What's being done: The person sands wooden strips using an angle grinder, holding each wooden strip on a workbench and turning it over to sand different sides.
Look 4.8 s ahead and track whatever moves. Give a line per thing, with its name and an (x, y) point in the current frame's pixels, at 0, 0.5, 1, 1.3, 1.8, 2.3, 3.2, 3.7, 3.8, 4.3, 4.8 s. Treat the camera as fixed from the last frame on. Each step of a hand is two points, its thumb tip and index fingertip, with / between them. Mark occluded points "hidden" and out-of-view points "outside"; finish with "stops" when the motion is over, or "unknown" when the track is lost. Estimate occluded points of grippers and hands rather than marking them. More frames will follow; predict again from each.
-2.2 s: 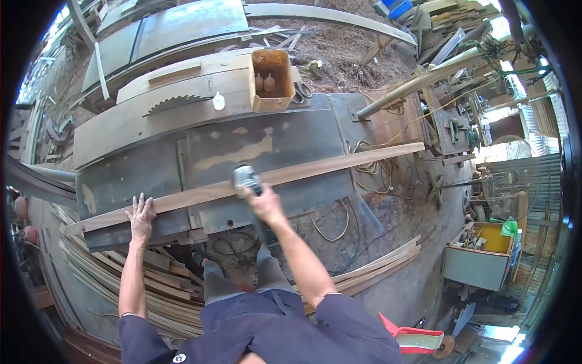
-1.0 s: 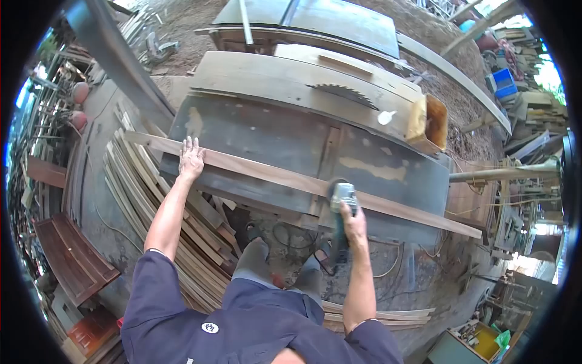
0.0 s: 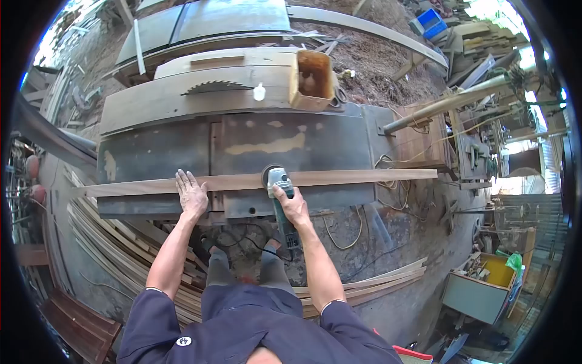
teal angle grinder: (282, 199) (376, 197) (222, 206) (155, 206) (271, 208) (165, 215) (338, 199) (345, 201) (311, 206) (155, 217) (334, 213)
long wooden strip: (257, 181) (267, 181) (210, 183) (203, 184) (202, 184) (186, 186) (259, 185) (238, 187) (226, 187) (213, 189) (252, 188)
left hand: (205, 184)/(186, 172) (227, 184)/(207, 169) (130, 199)/(122, 181) (127, 197)/(121, 180) (130, 197)/(129, 180) (131, 196)/(128, 187) (128, 196)/(126, 184) (128, 194)/(125, 188) stops
right hand: (275, 187)/(285, 192) (391, 180)/(377, 183) (211, 197)/(228, 196) (137, 197)/(161, 197) (272, 194)/(273, 198) (149, 207)/(172, 205) (340, 186)/(339, 192) (353, 182)/(343, 192) (312, 189)/(313, 195) (135, 213)/(161, 210) (339, 192)/(335, 200)

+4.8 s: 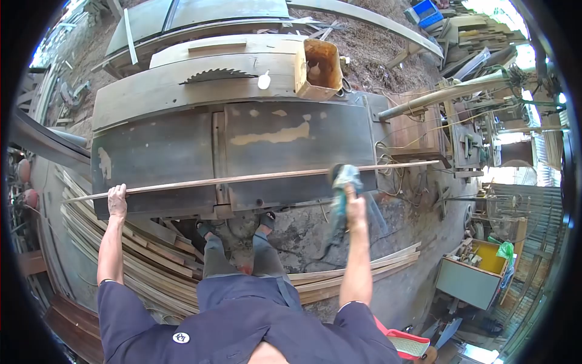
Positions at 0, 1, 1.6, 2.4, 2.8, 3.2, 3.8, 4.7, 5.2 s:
teal angle grinder: (342, 202) (167, 217) (275, 199) (202, 208) (364, 189) (275, 200) (269, 213) (214, 213) (271, 206)
long wooden strip: (255, 177) (202, 183) (191, 183) (190, 180) (230, 182) (222, 182) (248, 185) (228, 188) (251, 188)
right hand: (348, 182)/(342, 189) (148, 208)/(171, 202) (276, 181)/(276, 188) (187, 199)/(207, 197) (374, 170)/(362, 176) (271, 186)/(274, 192) (259, 204)/(271, 204) (200, 204)/(216, 203) (263, 201)/(276, 198)

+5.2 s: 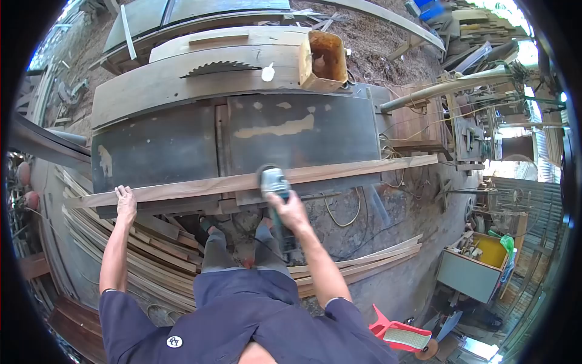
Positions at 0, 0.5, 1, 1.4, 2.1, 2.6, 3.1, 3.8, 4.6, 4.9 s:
teal angle grinder: (277, 200) (357, 188) (210, 205) (184, 211) (380, 181) (256, 201) (184, 203) (380, 184) (178, 215) (166, 215)
long wooden strip: (255, 181) (247, 181) (205, 185) (211, 185) (266, 178) (225, 182) (242, 180) (280, 177) (197, 187) (197, 187)
left hand: (128, 199)/(124, 187) (129, 195)/(125, 189) (119, 196)/(118, 185) (128, 194)/(120, 184) (253, 183)/(243, 163) (115, 192)/(103, 187) (125, 200)/(114, 187) (149, 206)/(143, 187) (144, 203)/(135, 188) (143, 202)/(135, 190)
right hand: (269, 195)/(282, 192) (370, 171)/(355, 179) (197, 197)/(215, 194) (169, 208)/(192, 203) (395, 163)/(381, 170) (247, 190)/(256, 189) (167, 197)/(192, 192) (393, 167)/(381, 174) (165, 208)/(184, 206) (149, 210)/(173, 209)

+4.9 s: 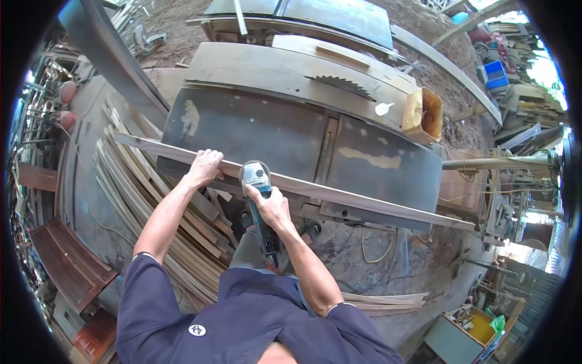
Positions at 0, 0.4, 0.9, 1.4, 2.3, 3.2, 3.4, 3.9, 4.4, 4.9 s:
teal angle grinder: (260, 199) (345, 225) (430, 235) (402, 237) (370, 241) (339, 230) (269, 212) (365, 243) (441, 247) (402, 274)
long wooden strip: (287, 184) (327, 193) (349, 198) (324, 197) (336, 199) (304, 194) (296, 192) (334, 201) (359, 203) (388, 198)
left hand: (222, 176)/(219, 161) (219, 174)/(217, 163) (214, 174)/(214, 160) (220, 174)/(217, 168) (214, 173)/(216, 169) (215, 176)/(217, 168) (214, 177)/(216, 168) (208, 178)/(213, 167) (204, 173)/(210, 168) (346, 180)/(353, 167)
right hand: (249, 189)/(264, 196) (344, 211)/(346, 218) (443, 222)/(431, 228) (414, 221)/(400, 227) (377, 228)/(373, 232) (344, 216)/(340, 218) (258, 199)/(273, 205) (368, 233)/(366, 238) (458, 236)/(445, 239) (421, 272)/(405, 266)

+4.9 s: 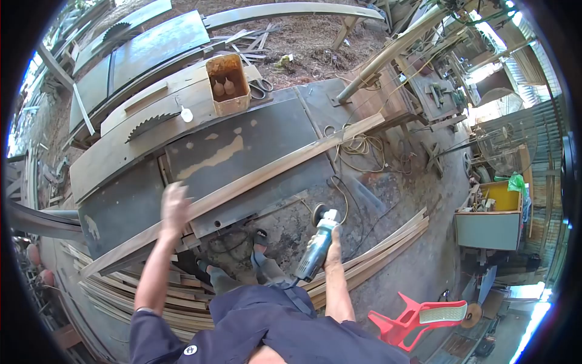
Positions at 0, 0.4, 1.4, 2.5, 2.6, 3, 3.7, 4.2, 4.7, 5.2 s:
teal angle grinder: (318, 242) (313, 245) (256, 205) (242, 206) (259, 197) (308, 175) (239, 209) (299, 183) (301, 181) (188, 230)
long wooden strip: (244, 184) (254, 178) (188, 217) (173, 219) (175, 219) (176, 219) (178, 217) (182, 215) (171, 221) (161, 226)
left hand: (187, 201)/(184, 187) (259, 185)/(261, 169) (155, 239)/(145, 225) (145, 232)/(132, 224) (145, 232)/(132, 224) unknown
right hand: (340, 227)/(318, 232) (314, 243)/(310, 236) (245, 194)/(262, 193) (229, 193)/(243, 196) (248, 183)/(258, 189) (309, 154)/(305, 168) (227, 200)/(244, 200) (296, 164)/(297, 175) (300, 159)/(297, 173) (173, 221)/(192, 219)

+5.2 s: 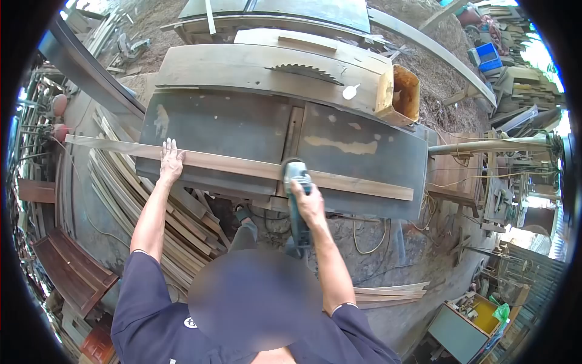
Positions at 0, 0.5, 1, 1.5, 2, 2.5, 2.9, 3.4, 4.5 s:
teal angle grinder: (297, 197) (314, 204) (410, 219) (321, 194) (364, 207) (399, 222) (276, 202) (360, 214) (295, 209)
long wooden strip: (242, 167) (261, 169) (275, 171) (267, 171) (268, 171) (264, 171) (248, 168) (268, 171) (262, 172)
left hand: (183, 153)/(173, 140) (222, 164)/(207, 146) (233, 165)/(217, 147) (213, 172)/(212, 150) (213, 170)/(214, 151) (215, 173)/(216, 156) (214, 169)/(214, 160) (214, 170)/(214, 160) (212, 169)/(214, 168)
right hand: (292, 182)/(301, 188) (312, 194)/(320, 198) (426, 205)/(410, 210) (317, 180)/(322, 185) (368, 193)/(364, 200) (414, 210)/(400, 211) (267, 190)/(280, 194) (366, 199)/(363, 205) (287, 202)/(298, 202)

